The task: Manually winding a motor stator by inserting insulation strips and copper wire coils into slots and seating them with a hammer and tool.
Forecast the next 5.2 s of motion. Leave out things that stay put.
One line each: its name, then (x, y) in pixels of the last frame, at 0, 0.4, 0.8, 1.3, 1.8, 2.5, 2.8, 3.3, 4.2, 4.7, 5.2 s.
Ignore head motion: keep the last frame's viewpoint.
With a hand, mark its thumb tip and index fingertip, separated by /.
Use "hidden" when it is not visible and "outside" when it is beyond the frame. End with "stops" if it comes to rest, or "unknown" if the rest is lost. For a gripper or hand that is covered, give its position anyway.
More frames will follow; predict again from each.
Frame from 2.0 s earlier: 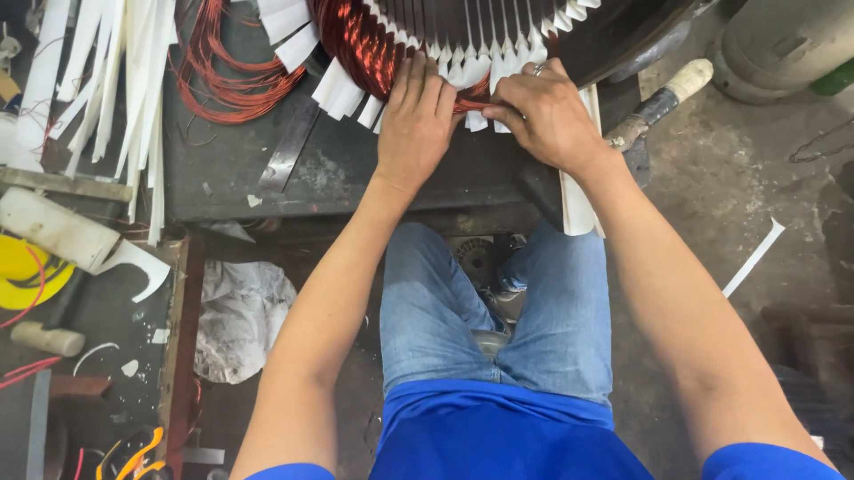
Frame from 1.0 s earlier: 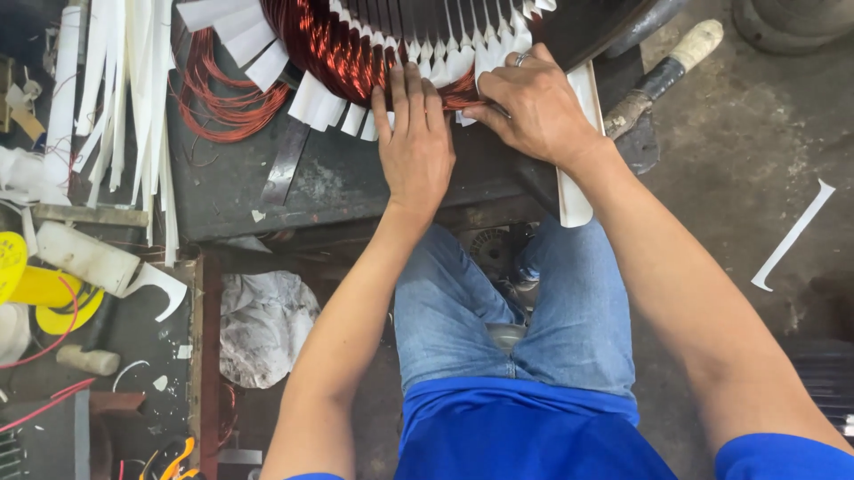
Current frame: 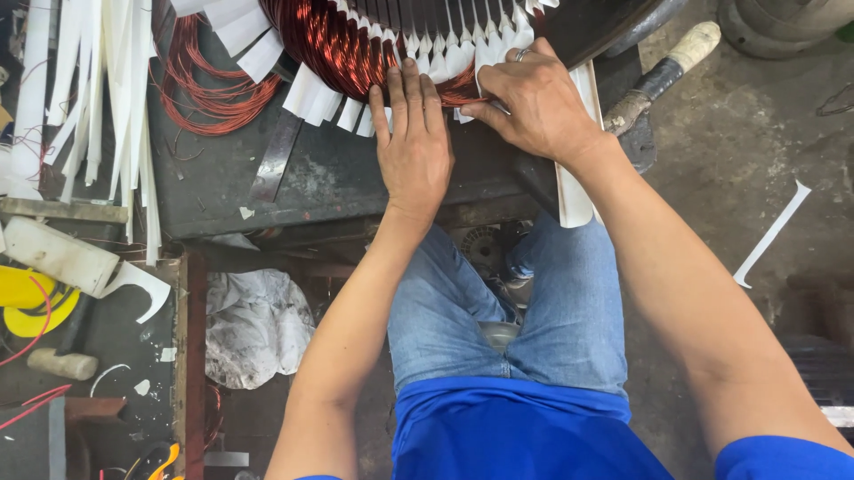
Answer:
copper wire coil: (458, 99) (460, 99) (460, 100) (462, 103) (460, 99) (462, 104) (461, 104) (487, 104) (478, 91) (486, 86) (501, 80)
left hand: (431, 105)/(424, 76) (436, 103)/(423, 76) (438, 105)/(425, 76) (442, 108)/(429, 83) (436, 104)/(424, 73) (433, 107)/(426, 82) (441, 109)/(425, 83) (467, 124)/(452, 88) (461, 107)/(440, 83) (450, 82)/(447, 77) (510, 98)/(506, 62)
right hand: (462, 109)/(498, 98) (462, 109)/(499, 97) (459, 109)/(504, 101) (460, 116)/(507, 103) (460, 109)/(497, 97) (457, 117)/(498, 102) (457, 120)/(501, 105) (498, 104)/(533, 78) (488, 101)/(520, 85) (482, 84)/(528, 78) (664, 134)/(615, 96)

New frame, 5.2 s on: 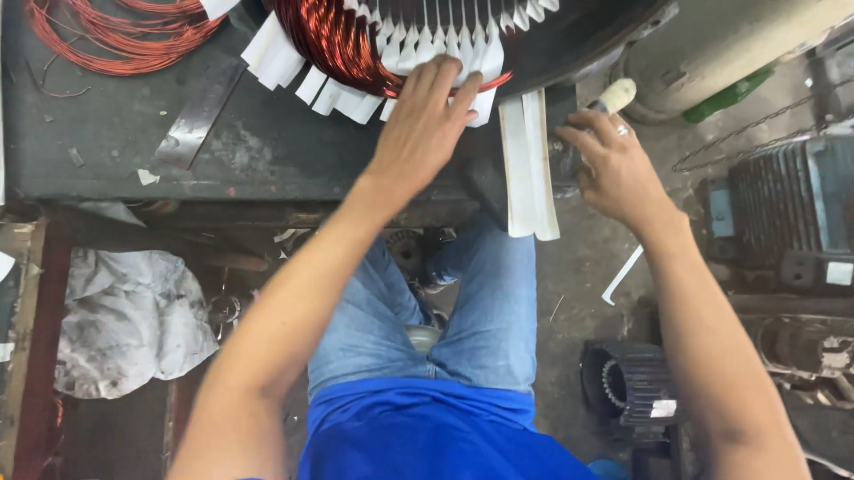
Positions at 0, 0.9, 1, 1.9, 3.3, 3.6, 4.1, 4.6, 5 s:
black mallet with taped handle: (568, 149) (583, 248) (595, 286) (530, 125) (454, 172) (527, 131) (718, 337) (511, 170) (550, 133)
long white insulation strip: (515, 163) (472, 155) (487, 150) (496, 152) stops
long white insulation strip: (539, 165) (498, 155) (511, 143) (516, 160) stops
copper wire coil: (464, 91) (444, 91) stops
left hand: (471, 110)/(474, 74) (476, 216)/(482, 218) (497, 216)/(500, 214) (494, 128)/(477, 60) (477, 152)/(476, 74) (475, 153)/(474, 75) (405, 127)/(384, 58) (364, 124)/(382, 71) (449, 132)/(432, 58)
right hand: (594, 169)/(560, 128) (574, 255)/(590, 227) (593, 291)/(599, 266) (542, 153)/(539, 98) (469, 183)/(467, 165) (550, 150)/(616, 83) (752, 277)/outside (524, 166)/(569, 102) (552, 155)/(571, 80)

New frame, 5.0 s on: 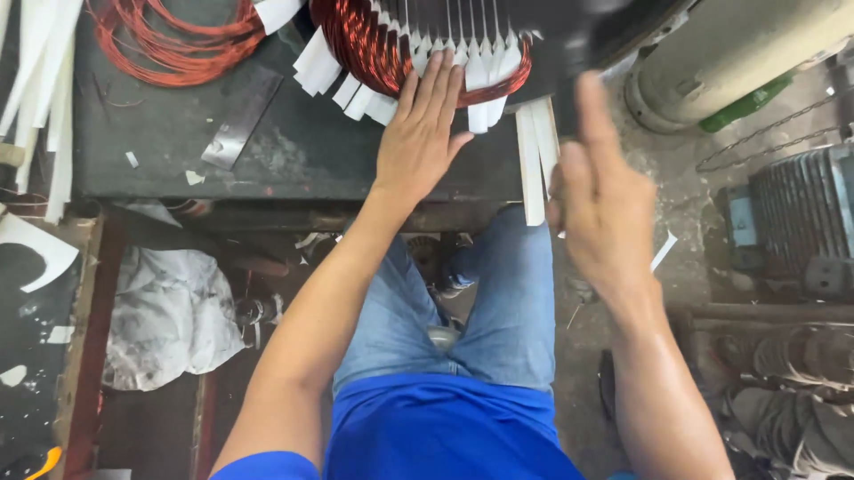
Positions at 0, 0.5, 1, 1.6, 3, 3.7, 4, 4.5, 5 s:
black mallet with taped handle: (582, 113) (538, 124) (560, 142) (558, 138) (526, 151) (528, 151) (567, 156) (666, 216) (616, 164)
long white insulation strip: (530, 163) (530, 163) (530, 163) (530, 163) (530, 163) (530, 163) (530, 163) (545, 155) (378, 294)
long white insulation strip: (548, 153) (548, 153) (548, 153) (548, 153) (548, 153) (548, 153) (548, 153) (562, 166) (389, 293)
left hand: (474, 134)/(459, 64) (469, 131)/(460, 62) (467, 131)/(462, 63) (526, 171)/(526, 90) (511, 156)/(525, 90) (449, 138)/(439, 68) (449, 141)/(442, 70) (549, 206)/(560, 194) (323, 403)/(323, 337)
right hand: (577, 146)/(594, 78) (541, 172)/(561, 112) (558, 155)/(559, 104) (571, 174)/(535, 187) (530, 167)/(569, 130) (526, 169)/(526, 119) (555, 161)/(550, 114) (634, 235)/(671, 186) (605, 193)/(582, 169)

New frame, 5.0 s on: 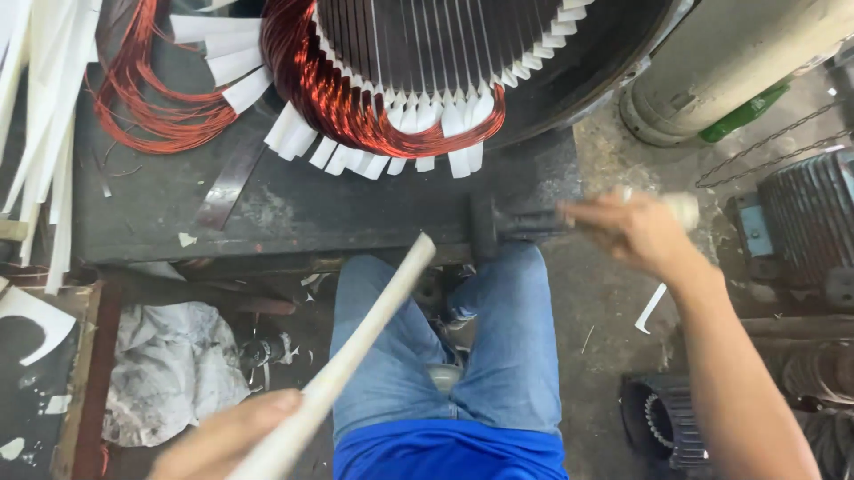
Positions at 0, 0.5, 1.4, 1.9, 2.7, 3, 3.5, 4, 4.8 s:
black mallet with taped handle: (576, 217) (537, 174) stops
long white insulation strip: (340, 367) (445, 275) (405, 246) (496, 179) (486, 120) (470, 55) (476, 19) outside outside
long white insulation strip: (350, 367) (442, 317) (521, 308) (584, 253) (508, 137) (491, 69) (503, 34) (501, 7) outside
left hand: (293, 479)/(295, 406) (432, 218)/(435, 206) (452, 222)/(451, 242) (508, 147)/(521, 158) (495, 71)/(482, 56) (488, 29)/(466, 5) (503, 13)/outside (522, 126)/(494, 28) (516, 79)/(494, 21)
right hand: (588, 229)/(561, 207) (495, 364)/(484, 311) (546, 355)/(576, 304) (609, 313)/(610, 281) (531, 165)/(523, 132) (498, 103)/(502, 62) (498, 211)/(492, 186) (505, 191)/(500, 182) (506, 191)/(501, 184)

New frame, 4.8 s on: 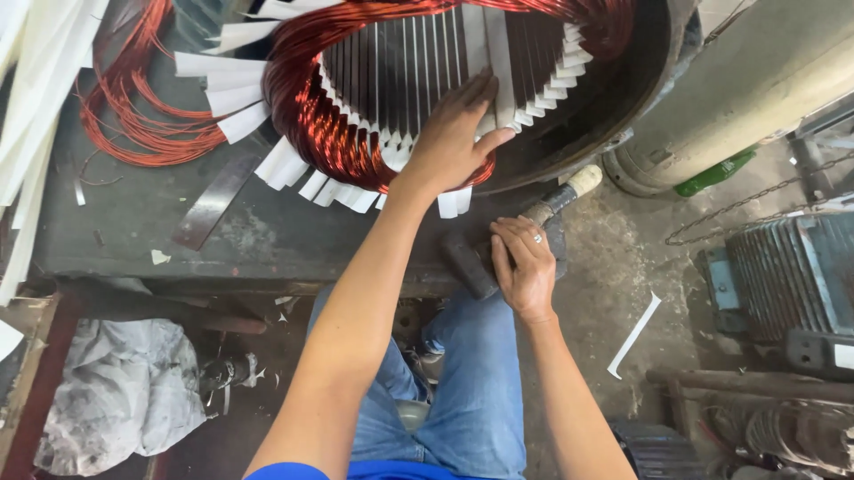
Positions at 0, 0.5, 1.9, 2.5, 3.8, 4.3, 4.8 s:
left hand: (514, 131)/(497, 75) (487, 224)/(459, 167) (430, 198)/(404, 156) (429, 195)/(400, 148) (430, 195)/(402, 148) (430, 196)/(403, 148) (519, 175)/(492, 86)

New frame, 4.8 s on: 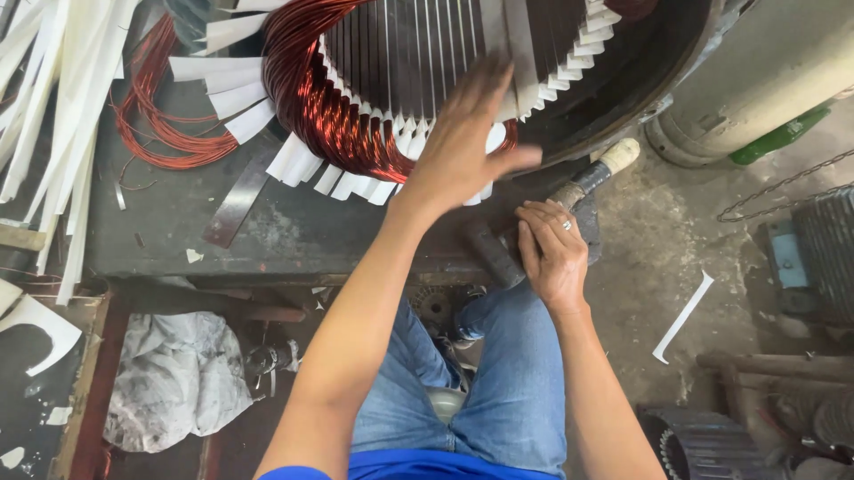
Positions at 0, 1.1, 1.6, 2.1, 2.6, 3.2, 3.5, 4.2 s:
left hand: (545, 154)/(511, 58) (541, 127)/(515, 62) stops
right hand: (524, 221)/(517, 213) (519, 220)/(510, 213) (518, 220)/(509, 213) (518, 220)/(509, 214) (519, 219)/(510, 213) (511, 216)/(507, 209) (456, 237)/(476, 231) (498, 195)/(507, 201)

